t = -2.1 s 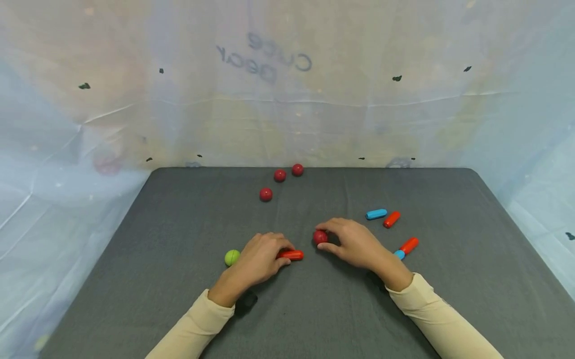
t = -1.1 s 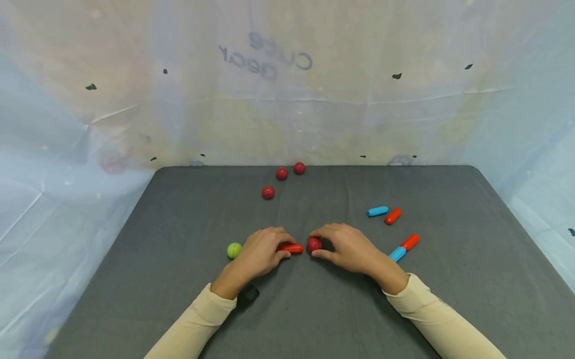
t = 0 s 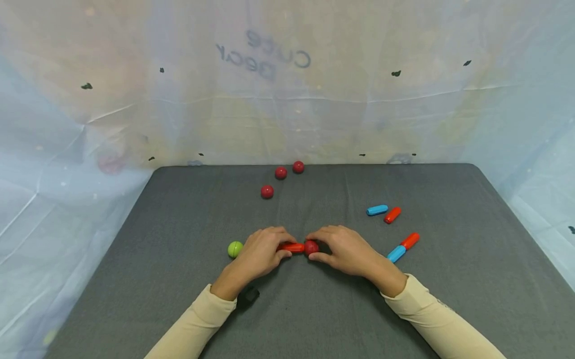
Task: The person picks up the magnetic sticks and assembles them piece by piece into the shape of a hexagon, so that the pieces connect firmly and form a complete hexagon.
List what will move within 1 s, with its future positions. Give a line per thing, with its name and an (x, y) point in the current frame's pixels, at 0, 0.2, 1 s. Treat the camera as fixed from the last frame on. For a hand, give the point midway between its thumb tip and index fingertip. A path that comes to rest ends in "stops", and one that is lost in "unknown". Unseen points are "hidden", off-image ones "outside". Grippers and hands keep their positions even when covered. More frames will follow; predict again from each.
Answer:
right hand: (304, 250) (305, 251) (369, 244)

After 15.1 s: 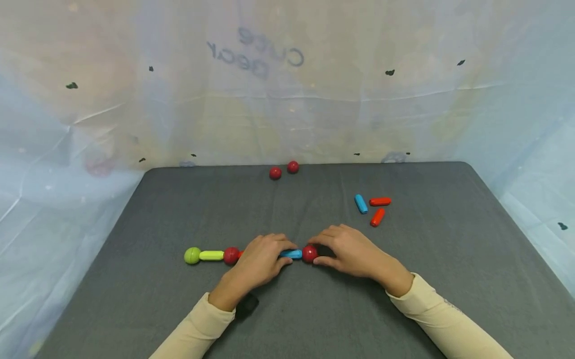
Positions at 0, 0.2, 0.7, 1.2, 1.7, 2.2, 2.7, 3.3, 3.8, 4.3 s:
green magnetic ball: (192, 255) (187, 256) (182, 255) stops
lime green magnetic stick: (212, 255) (206, 255) (202, 253) stops
red magnetic ball: (232, 256) (226, 255) (222, 253) stops
red magnetic stick: (242, 254) hidden hidden hidden hidden hidden hidden hidden (227, 252) (227, 252)
blue magnetic stick: (291, 254) (285, 251) (281, 248) stops
red magnetic stick: (377, 216) (377, 216) (377, 216) (378, 217) (378, 218) (378, 219) (378, 218) (372, 220) (360, 224) (351, 227)
red magnetic ball: (309, 253) (303, 251) (298, 247) stops
left hand: (291, 256) (286, 254) (280, 250) stops
right hand: (308, 254) (322, 241) (368, 209) (377, 213) (373, 222) (374, 222) (373, 220) (366, 222) (353, 228) (344, 232)

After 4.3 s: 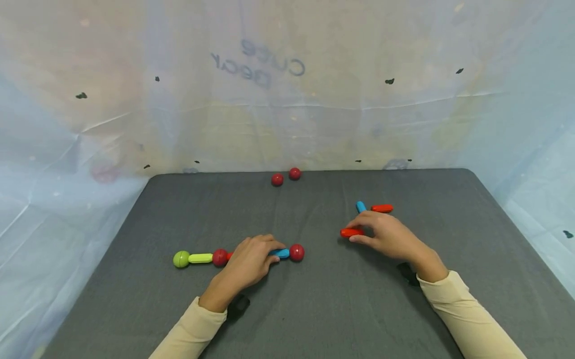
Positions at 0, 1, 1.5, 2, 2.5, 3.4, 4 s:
red magnetic stick: (351, 232) (327, 242) (320, 246) (318, 248) (315, 250) (314, 249) (315, 253)
right hand: (345, 238) (318, 248) (313, 252) (312, 253) (309, 254) stops

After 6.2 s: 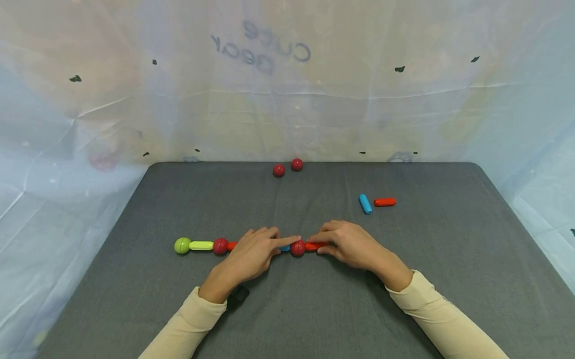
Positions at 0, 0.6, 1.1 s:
right hand: (310, 249) (311, 242) (298, 203)

